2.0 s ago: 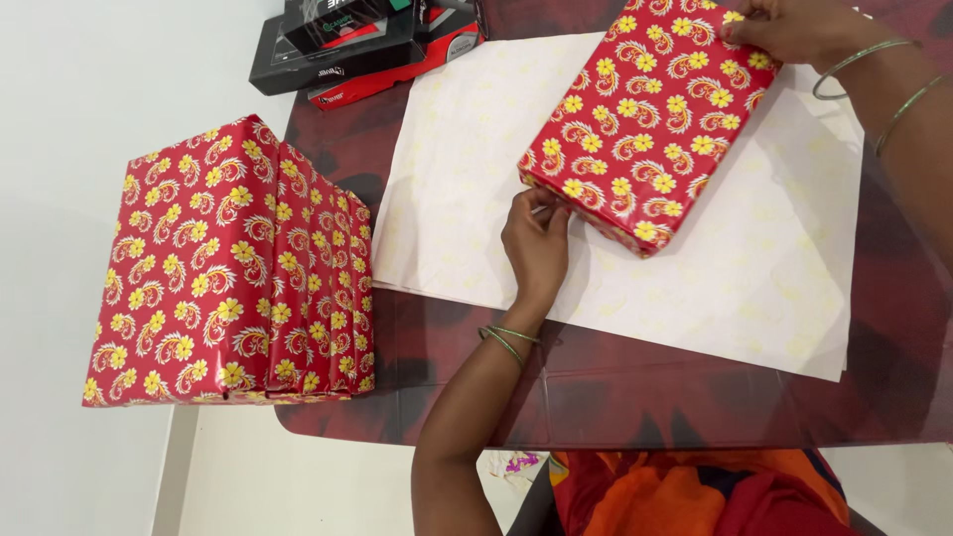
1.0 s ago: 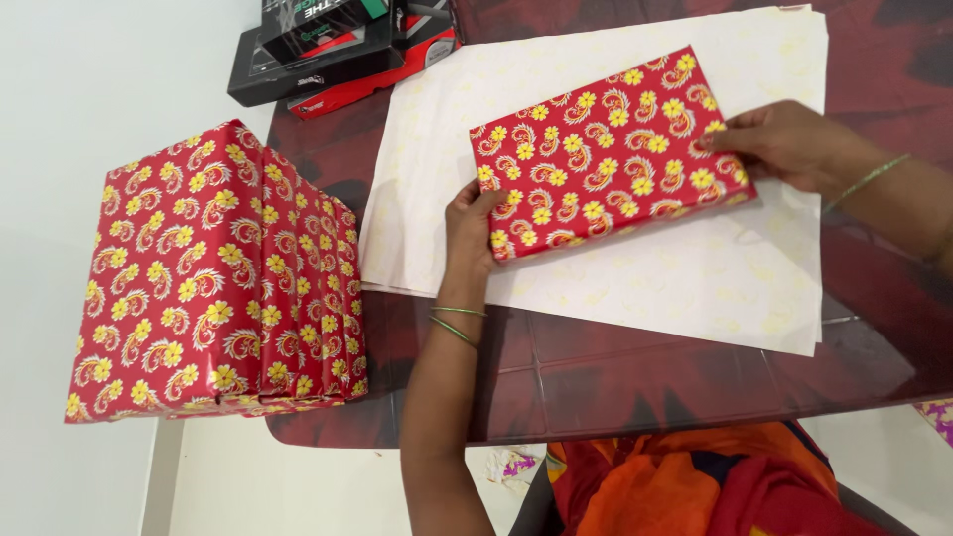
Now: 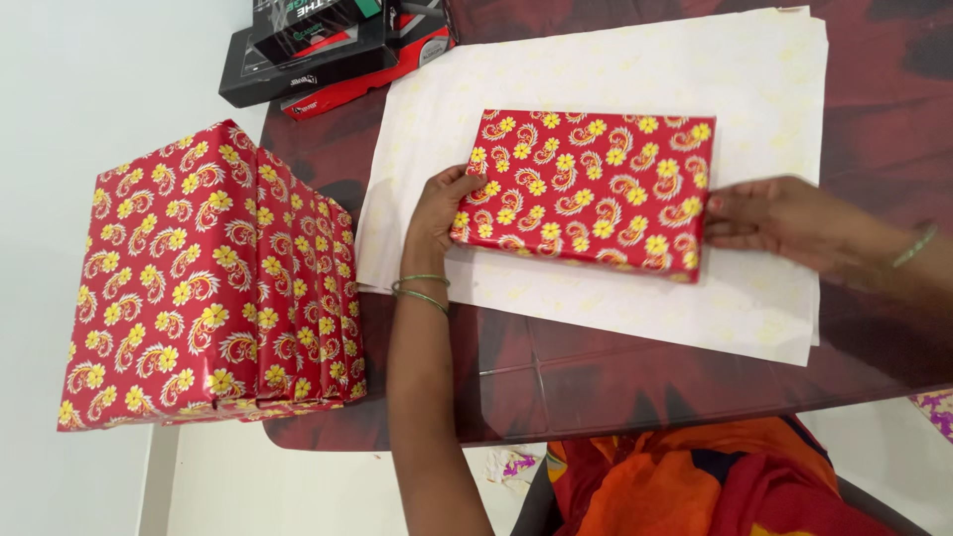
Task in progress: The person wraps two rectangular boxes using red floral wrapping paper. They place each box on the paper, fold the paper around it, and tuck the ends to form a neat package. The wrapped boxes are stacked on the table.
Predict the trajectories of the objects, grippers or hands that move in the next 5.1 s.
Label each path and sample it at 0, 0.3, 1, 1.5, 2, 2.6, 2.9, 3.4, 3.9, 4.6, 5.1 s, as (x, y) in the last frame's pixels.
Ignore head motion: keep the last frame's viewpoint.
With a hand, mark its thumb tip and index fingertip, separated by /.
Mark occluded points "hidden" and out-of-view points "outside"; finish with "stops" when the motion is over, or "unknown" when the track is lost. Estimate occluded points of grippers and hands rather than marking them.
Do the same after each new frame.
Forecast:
flat box wrapped in red floral paper: (588, 189) (573, 217) (602, 228) (611, 237) (599, 193) (629, 192) (616, 156) (584, 143) (529, 124) (292, 138) (270, 171)
left hand: (484, 177)/(486, 169) (476, 175)/(482, 166) (494, 174)/(497, 168) (493, 172)/(484, 147) (644, 313)/(633, 278) (602, 295)/(611, 270) (525, 244)/(510, 237) (508, 199)/(482, 185) (468, 212)/(437, 182) (286, 286)/(257, 266) (294, 276)/(281, 256)
right hand: (716, 206)/(701, 213) (687, 273)/(662, 266) (500, 168)/(500, 160) (514, 178)/(527, 174) (516, 147)/(537, 145) (597, 106)/(628, 94) (645, 76)/(662, 76) (669, 71)/(665, 92) (638, 59)/(626, 73) (357, 14)/(377, 17) (297, 65)/(330, 63)

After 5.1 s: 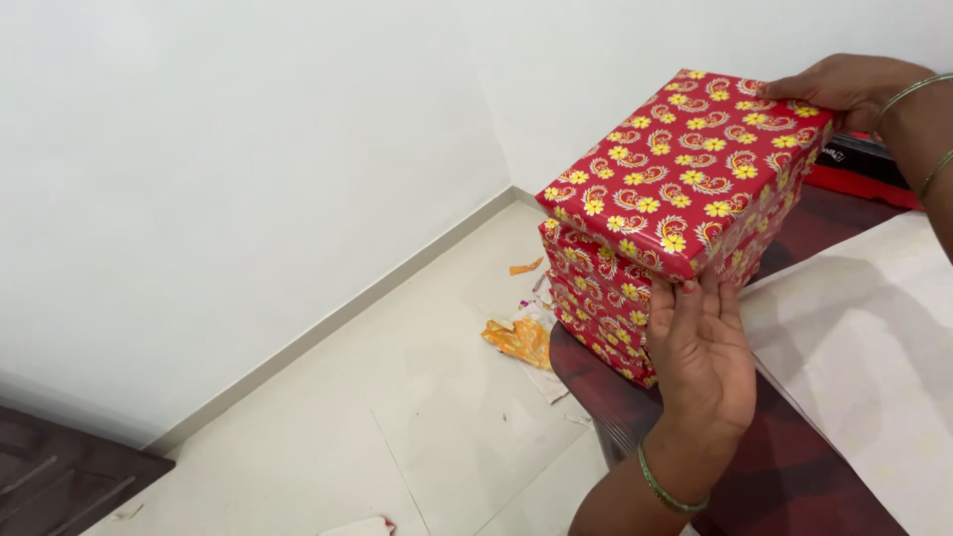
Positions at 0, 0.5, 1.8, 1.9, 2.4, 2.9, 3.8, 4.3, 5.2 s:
flat box wrapped in red floral paper: (688, 164) (672, 165) (687, 149) (684, 156) (671, 159) (663, 158) (619, 136) stops
left hand: (691, 282)/(668, 247) (683, 300)/(682, 255) (603, 254)/(591, 214) (599, 257)/(590, 219) (601, 260)/(582, 221) (595, 255)/(573, 216) outside outside outside
right hand: (762, 88)/(783, 105) (743, 89)/(762, 112) (764, 65)/(783, 86) (762, 71)/(787, 94) (742, 81)/(773, 94) (743, 81)/(774, 98) outside outside outside

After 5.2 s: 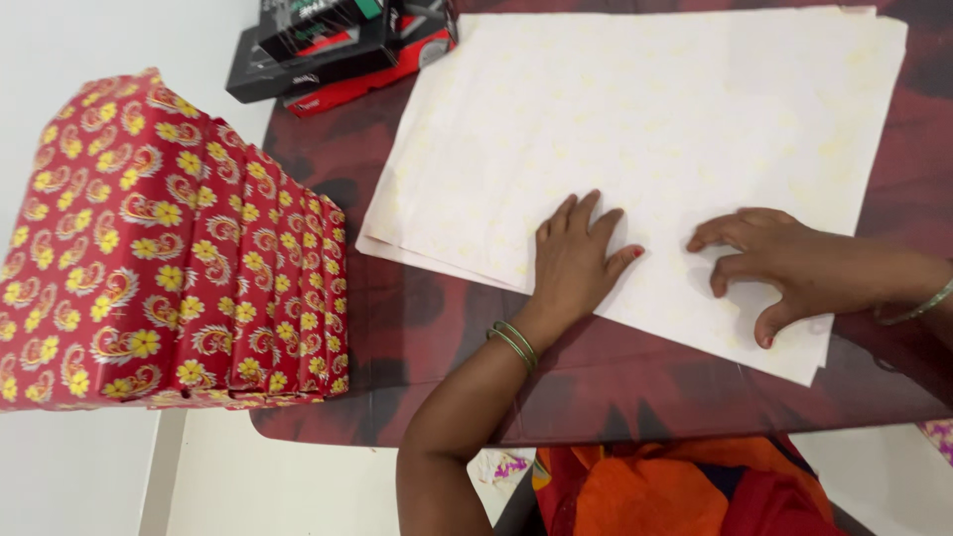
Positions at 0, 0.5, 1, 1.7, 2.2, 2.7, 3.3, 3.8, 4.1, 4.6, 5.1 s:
red floral wrapping paper sheet with white back: (640, 167) (614, 167) (600, 175) (679, 185) (655, 151) stops
black and green "Be the Change" box: (320, 21) (320, 21) (320, 21) (320, 21) (320, 21) outside (309, 6) (296, 24) (294, 33) (570, 118) (634, 211)
left hand: (639, 253)/(616, 212) (673, 306)/(665, 262) (662, 301)/(669, 275) (495, 223)/(519, 205) (459, 67)/(433, 26) (401, 31)/(361, 11) outside/(320, 19) (388, 19)/(339, 41) (392, 35)/(336, 46) (614, 193)/(575, 115) (586, 279)/(581, 189)
right hand: (754, 340)/(721, 296) (704, 285)/(702, 264) (812, 232)/(810, 217) (706, 367)/(656, 327) (616, 306)/(579, 242) (617, 302)/(578, 236) (614, 299)/(573, 232) (612, 282)/(577, 241) (584, 288)/(540, 236) (622, 297)/(587, 249) (713, 253)/(695, 167)

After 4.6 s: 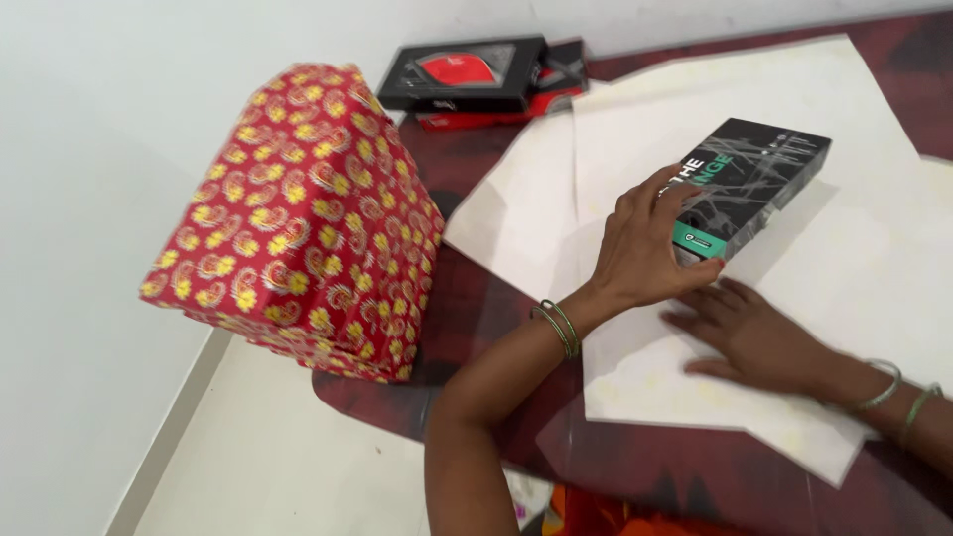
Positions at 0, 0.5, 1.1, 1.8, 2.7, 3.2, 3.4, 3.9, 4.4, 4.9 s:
red floral wrapping paper sheet with white back: (752, 246) (752, 246) (752, 246) (752, 246) (752, 246) (730, 233) (722, 227) stops
black and green "Be the Change" box: (733, 186) (744, 274) (762, 293) (752, 335) (763, 336) (752, 313) (749, 299) (749, 292) (742, 290) (737, 296)
left hand: (710, 266)/(691, 187) (657, 340)/(679, 255) (657, 332)/(674, 249) (633, 373)/(665, 307) (669, 419)/(680, 362) (689, 383)/(691, 368) (687, 381)/(688, 359) (685, 355)/(671, 351) (687, 356)/(676, 350) (683, 362)/(681, 351)
right hand: (688, 368)/(662, 313) (796, 348)/(799, 262) (808, 355)/(794, 243) (807, 414)/(784, 304) (824, 418)/(796, 308) (807, 388)/(786, 284) (807, 375)/(779, 269) (810, 369)/(797, 284) (822, 367)/(787, 315) (835, 358)/(836, 345)

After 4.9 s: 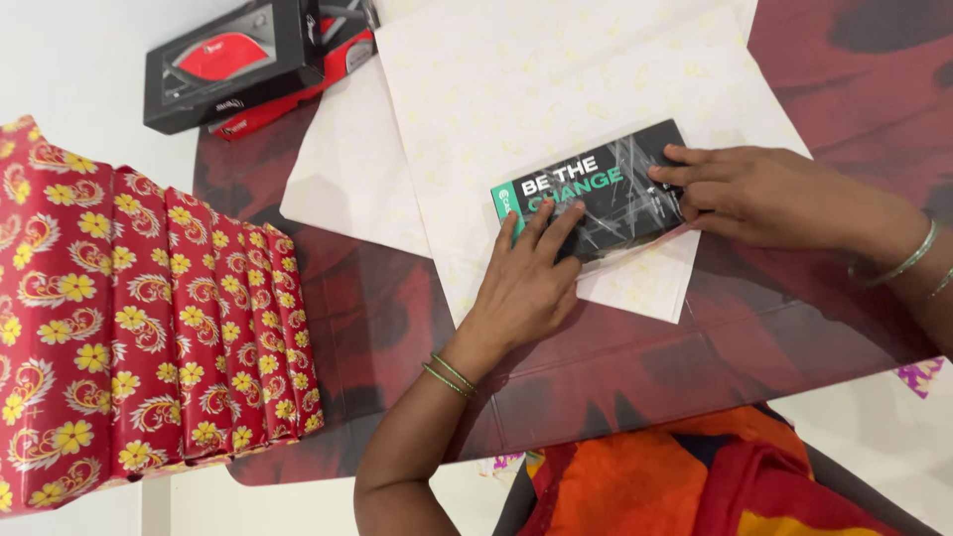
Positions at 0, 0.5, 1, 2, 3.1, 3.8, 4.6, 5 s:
black and green "Be the Change" box: (596, 198) (593, 193) (608, 191) (616, 178) hidden hidden hidden hidden
left hand: (569, 288)/(562, 279) (536, 288)/(529, 282) (504, 300)/(492, 302) (538, 227)/(524, 224) (529, 177)/(538, 139) (497, 133)/(498, 85) (486, 111)/(483, 107) (482, 113)/(480, 113)
right hand: (698, 225)/(696, 211) (714, 227)/(699, 189) (741, 216)/(756, 207) (751, 172)/(744, 151) (629, 144)/(607, 108) (611, 93)/(579, 45) (625, 58)/(617, 39) (685, 6)/outside

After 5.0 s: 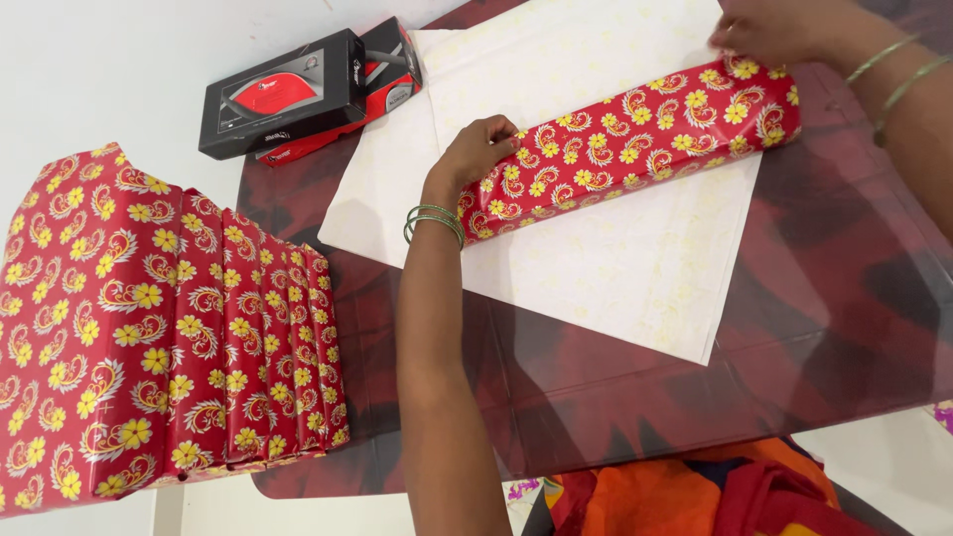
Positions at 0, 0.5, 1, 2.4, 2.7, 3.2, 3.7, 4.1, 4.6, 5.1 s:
red floral wrapping paper sheet with white back: (625, 141) (631, 136) (628, 138) (639, 129) (643, 140) (647, 200) (638, 228) (620, 198) (595, 175) (600, 165)
left hand: (516, 143)/(514, 143) (518, 141)/(519, 142) (516, 142)/(516, 144) (523, 137)/(523, 138) (518, 142)/(523, 149) (537, 208)/(528, 217) (526, 216)/(532, 246) (440, 196)/(501, 211) (385, 199)/(445, 208) (444, 202)/(401, 178)
right hand: (716, 48)/(715, 39) (757, 60)/(737, 30) (740, 61)/(735, 52) (640, 178)/(616, 156) (645, 190)/(622, 164) (666, 263)/(647, 220) (670, 258)/(626, 215) (640, 207)/(600, 162) (602, 131)/(574, 120) (595, 122)/(589, 121)

